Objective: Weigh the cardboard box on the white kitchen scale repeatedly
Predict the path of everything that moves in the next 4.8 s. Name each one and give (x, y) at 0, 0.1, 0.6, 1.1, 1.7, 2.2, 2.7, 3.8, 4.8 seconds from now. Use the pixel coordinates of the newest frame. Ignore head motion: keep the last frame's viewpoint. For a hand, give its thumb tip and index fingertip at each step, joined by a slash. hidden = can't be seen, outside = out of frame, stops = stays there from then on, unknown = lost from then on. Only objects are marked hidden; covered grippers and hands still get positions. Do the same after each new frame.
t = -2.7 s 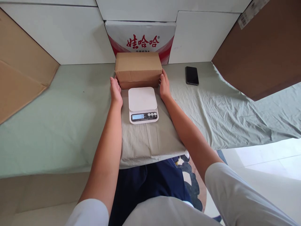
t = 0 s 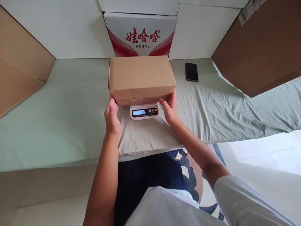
left hand: (111, 106)/(117, 89) (111, 106)/(118, 89) (112, 105)/(118, 89) (112, 105)/(119, 89) (101, 102)/(104, 87) (93, 101)/(103, 88) (97, 99)/(106, 88) (100, 95)/(110, 84) (104, 97)/(115, 86)

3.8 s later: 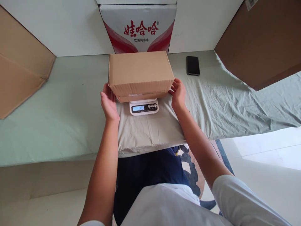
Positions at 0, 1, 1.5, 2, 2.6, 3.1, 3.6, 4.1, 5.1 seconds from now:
small brown cardboard box: (141, 76) (141, 76) (141, 76) (141, 76) (141, 75) (133, 35) (136, 59) stops
left hand: (98, 91)/(109, 80) (102, 92)/(114, 82) (104, 92)/(115, 83) (104, 92)/(113, 82) (110, 93)/(117, 83) (81, 57)/(113, 53) unknown
right hand: (175, 82)/(171, 79) (175, 82)/(174, 76) (177, 80)/(172, 76) (175, 82)/(167, 76) (168, 84)/(163, 77) (167, 53)/(160, 43) (157, 60)/(153, 57) (163, 61)/(162, 56) (168, 65)/(165, 59)

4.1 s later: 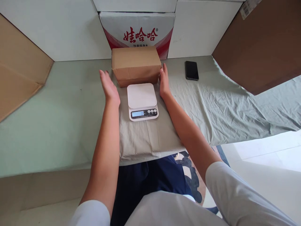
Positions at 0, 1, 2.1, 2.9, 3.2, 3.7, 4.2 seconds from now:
small brown cardboard box: (136, 66) (136, 66) (132, 47) (138, 80) (138, 80) stops
left hand: (89, 75)/(103, 70) (92, 74)/(107, 74) (82, 75)/(103, 60) (109, 105)/(114, 87) (110, 105)/(114, 87) (111, 105)/(117, 89) (112, 105)/(119, 92)
right hand: (162, 66)/(161, 61) (167, 71)/(164, 64) (158, 69)/(160, 49) (164, 95)/(162, 79) (163, 96)/(163, 79) (164, 97)/(165, 80) (164, 97)/(167, 83)

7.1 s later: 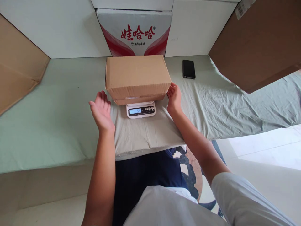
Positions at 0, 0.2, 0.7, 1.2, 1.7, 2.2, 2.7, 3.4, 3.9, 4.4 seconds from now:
small brown cardboard box: (137, 79) (137, 79) (137, 79) (137, 79) (138, 79) (138, 59) (135, 59) (134, 64) stops
left hand: (76, 101)/(100, 91) (75, 103)/(100, 91) (78, 100)/(101, 91) (87, 100)/(106, 89) (102, 102)/(112, 89) (88, 90)/(111, 73) (100, 62)/(113, 63) (94, 67)/(105, 65) (71, 73)/(93, 71) (99, 66)/(115, 69)
right hand: (174, 85)/(169, 83) (174, 85)/(169, 84) (173, 85)/(168, 84) (174, 84)/(168, 83) (171, 85)/(163, 78) (171, 82)/(168, 64) (153, 65)/(155, 59) (158, 72)/(161, 62) (169, 69)/(170, 64) unknown

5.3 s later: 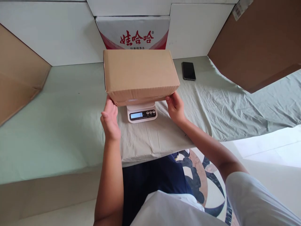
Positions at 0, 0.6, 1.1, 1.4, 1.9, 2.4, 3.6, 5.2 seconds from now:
small brown cardboard box: (140, 77) (140, 83) (140, 83) (140, 83) (140, 83) (140, 83) (140, 83) (133, 67)
left hand: (101, 111)/(115, 90) (105, 111)/(117, 94) (104, 112)/(117, 94) (103, 111)/(112, 94) (86, 114)/(102, 96) (81, 115)/(101, 96) (104, 113)/(112, 95) (113, 77)/(116, 81)
right hand: (166, 97)/(162, 90) (165, 99)/(162, 88) (165, 99)/(164, 87) (166, 98)/(166, 85) (178, 92)/(174, 82) (183, 90)/(181, 89) (170, 99)/(167, 79) (151, 73)/(153, 66)

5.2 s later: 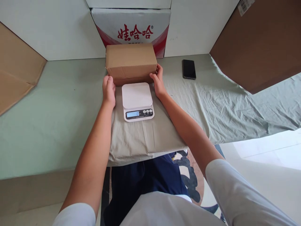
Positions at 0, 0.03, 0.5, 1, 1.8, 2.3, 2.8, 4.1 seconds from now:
small brown cardboard box: (131, 63) (131, 64) (131, 63) (130, 64) (127, 48) (133, 78) (132, 80) (134, 81)
left hand: (110, 74)/(114, 78) (110, 74)/(114, 78) (82, 72)/(90, 71) (91, 67)/(115, 70) (71, 76)/(112, 70) (80, 113)/(114, 90) (81, 114)/(112, 92) (83, 113)/(113, 92)
right hand: (149, 70)/(152, 63) (149, 70)/(152, 63) (163, 67)/(161, 61) (150, 70)/(147, 64) (152, 65)/(153, 48) (159, 97)/(160, 78) (157, 99)/(158, 81) (158, 99)/(159, 82)

